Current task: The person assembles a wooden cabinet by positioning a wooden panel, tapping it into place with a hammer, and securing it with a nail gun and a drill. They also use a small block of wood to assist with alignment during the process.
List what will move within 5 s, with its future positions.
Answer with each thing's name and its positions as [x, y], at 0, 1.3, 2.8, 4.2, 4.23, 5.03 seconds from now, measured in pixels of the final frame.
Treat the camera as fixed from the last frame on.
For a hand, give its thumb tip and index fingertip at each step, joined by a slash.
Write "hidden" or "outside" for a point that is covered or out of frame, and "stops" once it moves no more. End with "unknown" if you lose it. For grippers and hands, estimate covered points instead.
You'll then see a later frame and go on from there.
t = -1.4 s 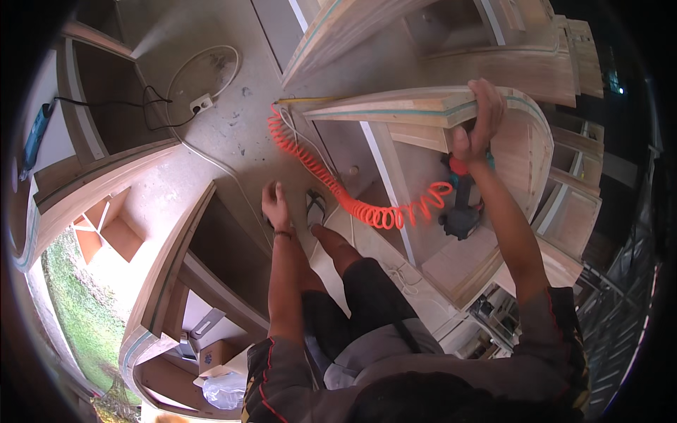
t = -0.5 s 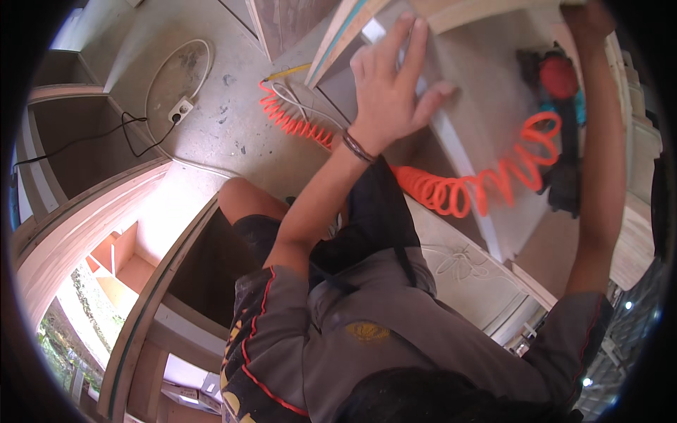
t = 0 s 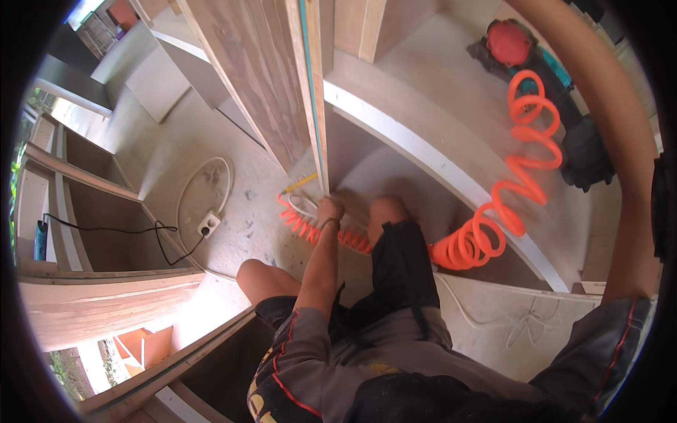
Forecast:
small flat metal ruler: hidden [293, 186] [380, 52] stops
small wooden panel: [370, 26] outside [363, 31] hidden hidden outside
left hand: [335, 198]/[328, 199] [289, 195]/[276, 185] [372, 5]/outside [401, 11]/outside [401, 11]/outside [392, 8]/outside

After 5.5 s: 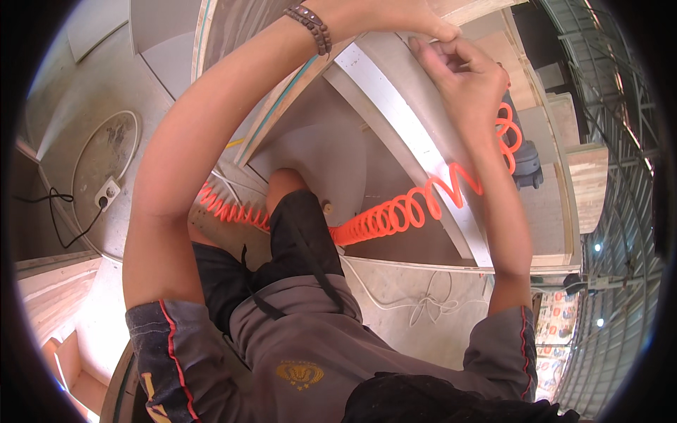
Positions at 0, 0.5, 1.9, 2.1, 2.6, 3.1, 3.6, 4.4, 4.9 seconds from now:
small flat metal ruler: [409, 43] [409, 47] [448, 93] stops
red-handled hammer: hidden hidden hidden hidden hidden hidden [532, 155] [495, 50] [491, 49]
small wooden panel: [465, 11] [465, 13] [469, 5] [492, 20] [479, 12] [472, 17] [488, 15] [457, 10] [456, 7]
right hand: [415, 49]/[431, 53] [408, 50]/[427, 55] [534, 195]/[534, 195] [518, 196]/[518, 195] [511, 167]/[508, 166] [503, 148]/[494, 151] [535, 137]/[532, 140] [501, 111]/[502, 42] [498, 107]/[493, 39]

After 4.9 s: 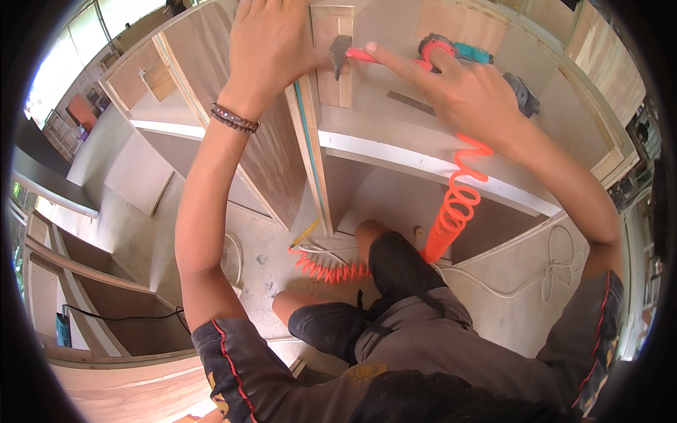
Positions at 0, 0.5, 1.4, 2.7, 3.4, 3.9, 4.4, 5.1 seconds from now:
small flat metal ruler: [410, 103] [410, 103] [410, 103] [410, 103] [410, 103] [410, 103] [410, 103] [395, 114]
red-handled hammer: [386, 59] [377, 139] [387, 125] [377, 131] [382, 105] [420, 288] [374, 296] [374, 296]
small wooden panel: [337, 61] [339, 69] [337, 57] [339, 70] [344, 75] [352, 67] [350, 63] [351, 51]
left hand: [321, 47]/outside [337, 63]/outside [334, 66]/outside [328, 59]/outside [334, 62]/outside [325, 58]/outside [318, 72]/outside [340, 62]/outside
right hand: [440, 87]/[374, 58] [431, 137]/[365, 138] [433, 122]/[373, 116] [428, 133]/[368, 134] [427, 111]/[372, 95] [427, 297]/[424, 285] [387, 201]/[386, 173] [396, 134]/[391, 123]

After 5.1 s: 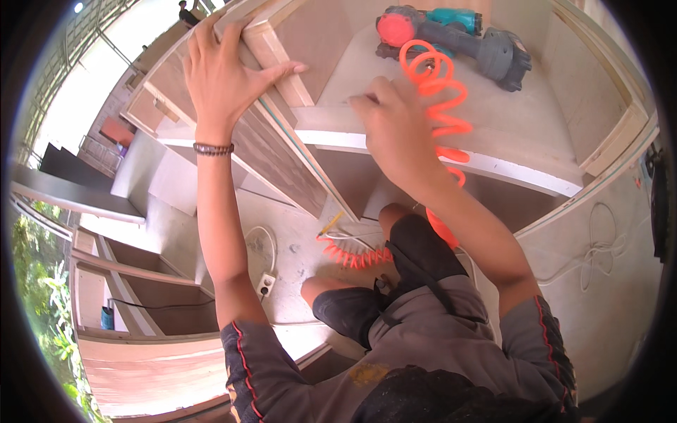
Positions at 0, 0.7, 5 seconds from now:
small flat metal ruler: [365, 98] [327, 94] [331, 84]
small wooden panel: [299, 51] [300, 86] hidden
right hand: [367, 119]/[360, 108] [332, 98]/[333, 92] [326, 94]/[326, 83]

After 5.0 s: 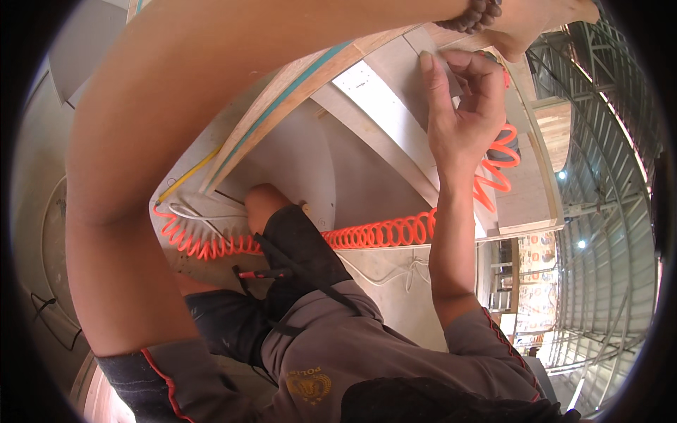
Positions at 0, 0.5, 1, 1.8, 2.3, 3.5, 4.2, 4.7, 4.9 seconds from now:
small flat metal ruler: [428, 55] [424, 58] [457, 162] hidden hidden [336, 272] stops
gray and red cordless drill: [505, 122] [505, 122] [505, 122] [505, 122] [505, 122] [492, 78] [465, 62] [455, 56] [455, 55]
small wooden panel: hidden hidden [446, 50] [465, 1] [477, 5] [485, 19] [504, 26] stops
right hand: [422, 60]/[447, 59] [424, 66]/[449, 68] [412, 134]/[429, 129] [297, 274]/[297, 274] [338, 287]/[328, 273] [484, 73]/[483, 59] [468, 62]/[469, 32] [464, 44]/[450, 32] [465, 45]/[452, 32]

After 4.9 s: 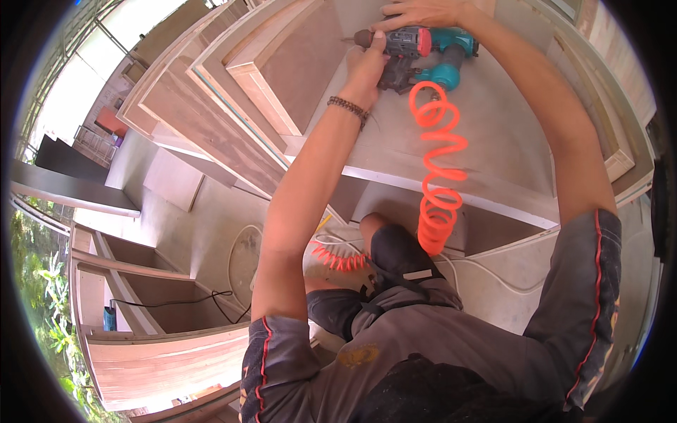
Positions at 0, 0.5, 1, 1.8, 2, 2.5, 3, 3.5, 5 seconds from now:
gray and red cordless drill: [404, 41] [405, 38] [410, 39] [413, 39] [417, 39] [417, 40] [416, 42] [424, 38] [408, 8]
left hand: [381, 33]/[383, 41] [385, 31]/[383, 42] [389, 34]/[387, 41] [397, 37]/[381, 37] [399, 36]/[389, 38] [399, 36]/[385, 40] [398, 38]/[386, 42] [405, 37]/[390, 41] [384, 3]/[400, 11]
right hand: [403, 22]/[379, 30] [403, 27]/[374, 28] [417, 39]/[377, 27] [418, 36]/[382, 27] [418, 31]/[384, 26] [430, 42]/[384, 28] [436, 54]/[385, 30] [444, 49]/[390, 28] outside

